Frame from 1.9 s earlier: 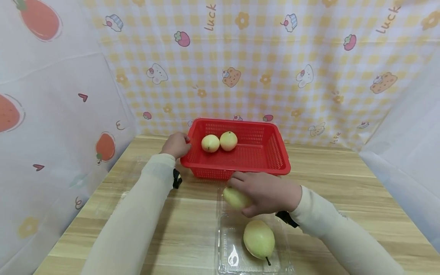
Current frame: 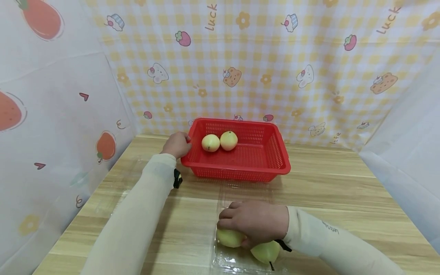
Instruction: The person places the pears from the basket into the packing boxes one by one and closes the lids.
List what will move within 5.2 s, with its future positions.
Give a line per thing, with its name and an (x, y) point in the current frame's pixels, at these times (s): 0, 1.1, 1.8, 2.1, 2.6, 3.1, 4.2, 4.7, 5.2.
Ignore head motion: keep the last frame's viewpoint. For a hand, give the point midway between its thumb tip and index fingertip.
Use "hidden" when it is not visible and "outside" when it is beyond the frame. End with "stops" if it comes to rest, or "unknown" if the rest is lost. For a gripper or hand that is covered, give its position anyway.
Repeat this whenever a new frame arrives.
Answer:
pale yellow pear: (231, 235) (232, 239) (234, 235) (234, 235) (234, 235) (234, 235) (235, 242) (235, 244) (235, 246)
pale yellow pear with dark stem: (265, 247) (265, 247) (265, 247) (265, 247) (265, 247) (265, 247) (269, 250) (270, 252) (271, 255)
left hand: (187, 145) (186, 145) (190, 146) (200, 147) (211, 181) (220, 202) (217, 206) stops
right hand: (230, 240) (230, 237) (250, 197) (266, 187) (281, 191) (275, 205) (278, 209) stops

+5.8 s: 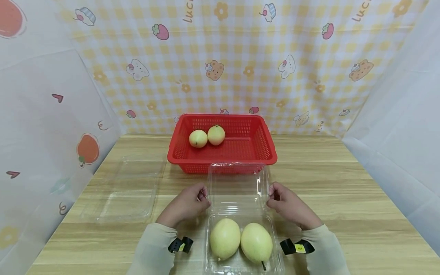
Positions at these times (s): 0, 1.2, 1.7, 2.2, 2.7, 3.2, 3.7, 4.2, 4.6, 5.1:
pale yellow pear: (225, 238) (223, 224) (222, 215) (223, 204) (221, 196) (221, 189) (221, 187) stops
pale yellow pear with dark stem: (256, 243) (253, 226) (251, 216) (249, 203) (246, 197) (246, 191) (245, 188) stops
clear plastic clamshell box: (241, 231) (239, 218) (238, 214) (237, 207) (235, 201) (234, 194) (234, 193) stops
left hand: (205, 202) (204, 197) (204, 193) (203, 187) (204, 179) (206, 182) (206, 184) (206, 192) stops
right hand: (266, 201) (266, 198) (265, 194) (267, 187) (265, 182) (260, 183) (261, 189) stops

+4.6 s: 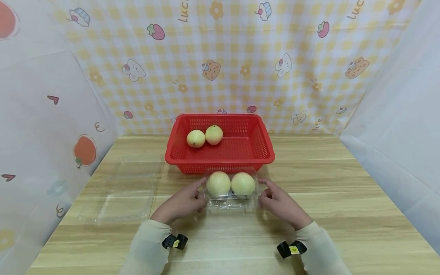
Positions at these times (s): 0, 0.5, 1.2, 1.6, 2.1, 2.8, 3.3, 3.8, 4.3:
right hand: (256, 190) (257, 190) (256, 191) (255, 191) (256, 191) (263, 182) stops

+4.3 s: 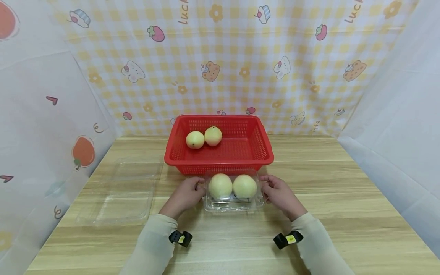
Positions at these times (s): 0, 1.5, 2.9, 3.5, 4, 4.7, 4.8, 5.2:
pale yellow pear: (221, 187) (230, 189) (248, 191) (258, 193) (268, 195) (280, 198) (281, 198) (284, 199)
pale yellow pear with dark stem: (245, 188) (254, 189) (273, 191) (283, 192) (294, 195) (306, 198) stops
clear plastic clamshell box: (233, 192) (243, 194) (263, 195) (272, 197) (284, 199) (296, 202) (298, 202) (300, 203)
left hand: (203, 186) (213, 188) (232, 191) (241, 192) (253, 196) (265, 200) stops
right hand: (259, 184) (269, 186) (288, 186) (297, 188) (309, 191) (322, 194) (322, 195) (325, 196)

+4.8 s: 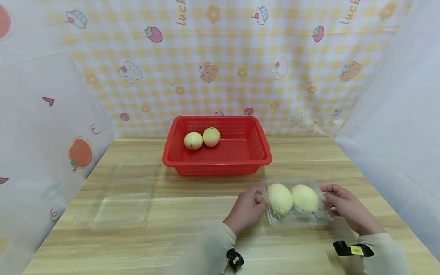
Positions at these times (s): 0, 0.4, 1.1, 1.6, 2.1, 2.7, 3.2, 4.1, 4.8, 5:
left hand: (263, 200) (266, 201) (270, 200) (264, 197) (253, 191) (234, 191) (218, 189) (201, 181) (196, 179) (195, 179)
right hand: (320, 195) (323, 196) (326, 196) (330, 190) (329, 182) (307, 172) (288, 167) (271, 145) (263, 144) (263, 144)

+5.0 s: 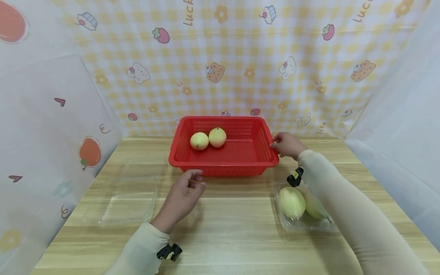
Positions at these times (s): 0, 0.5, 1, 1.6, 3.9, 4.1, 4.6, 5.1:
clear plastic clamshell box: (128, 194) (128, 194) (128, 194) (128, 194) (126, 199) (125, 204) (132, 220) (143, 225)
left hand: (201, 180) (196, 179) (173, 169) (128, 165) (89, 204) (89, 208) (98, 217) (108, 222)

